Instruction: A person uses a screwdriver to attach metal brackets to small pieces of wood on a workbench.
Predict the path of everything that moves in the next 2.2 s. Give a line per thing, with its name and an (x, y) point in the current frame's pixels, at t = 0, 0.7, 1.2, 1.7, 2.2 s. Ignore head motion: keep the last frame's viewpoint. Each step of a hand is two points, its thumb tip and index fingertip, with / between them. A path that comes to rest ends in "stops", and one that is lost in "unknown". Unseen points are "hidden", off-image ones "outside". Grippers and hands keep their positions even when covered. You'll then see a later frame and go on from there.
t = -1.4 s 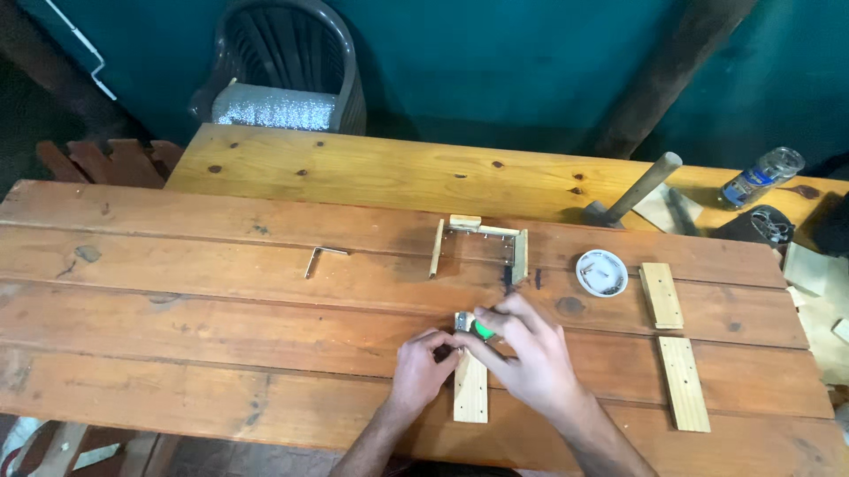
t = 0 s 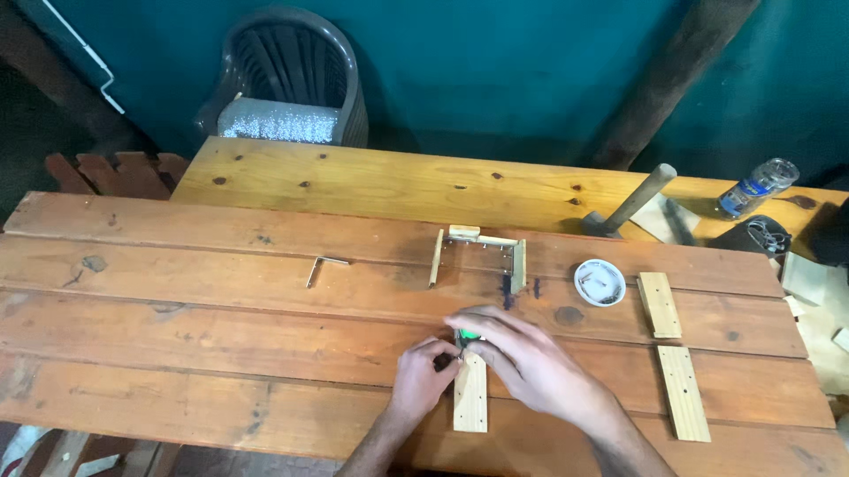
screwdriver with green and black handle: (468, 338) (545, 339) (606, 388) (596, 376) (596, 376)
wooden board with metal bracket: (471, 382) (469, 378) (454, 365) (433, 353) (443, 345)
plain wooden board with drilled holes: (683, 392) (683, 392) (683, 392) (692, 391) (626, 374)
left hand: (458, 359)/(459, 355) (461, 361)/(462, 357) (444, 348)/(452, 337) (400, 381)/(405, 335) (399, 364)/(413, 323)
right hand: (472, 345)/(448, 318) (547, 342)/(566, 320) (616, 418)/(636, 413) (669, 405)/(686, 399) (630, 400)/(644, 376)

